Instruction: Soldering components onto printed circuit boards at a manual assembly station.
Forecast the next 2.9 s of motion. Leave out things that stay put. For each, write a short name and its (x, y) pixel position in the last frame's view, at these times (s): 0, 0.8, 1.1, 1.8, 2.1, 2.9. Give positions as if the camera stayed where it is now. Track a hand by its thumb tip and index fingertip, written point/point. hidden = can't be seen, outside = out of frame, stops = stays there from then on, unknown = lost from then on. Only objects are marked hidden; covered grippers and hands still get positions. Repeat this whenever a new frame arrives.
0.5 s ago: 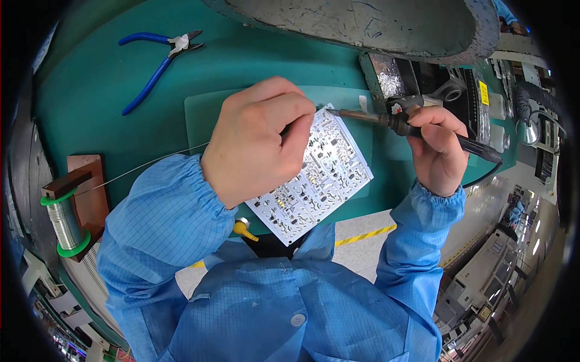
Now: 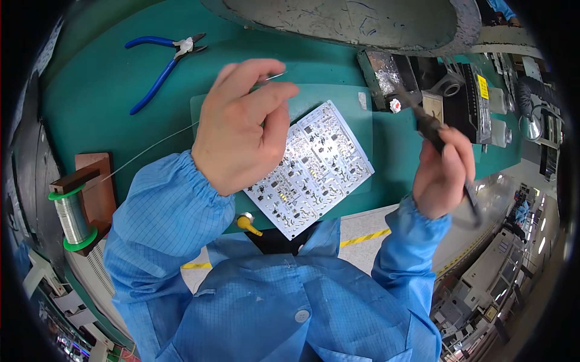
white printed circuit board: (308, 170) (334, 204) (335, 219) (302, 178) stops
soldering iron with black handle: (430, 129) (426, 203) (431, 222) (385, 180) (395, 192) (407, 143)
left hand: (275, 100)/(293, 88) (323, 226)/(314, 194) (332, 231)/(316, 215) (284, 220)/(313, 153) (272, 144)/(289, 110) (317, 201)/(333, 149)
right hand: (447, 156)/(438, 130) (366, 236)/(430, 226) (364, 254)/(436, 251) (350, 211)/(383, 183) (388, 219)/(403, 189) (368, 163)/(417, 134)

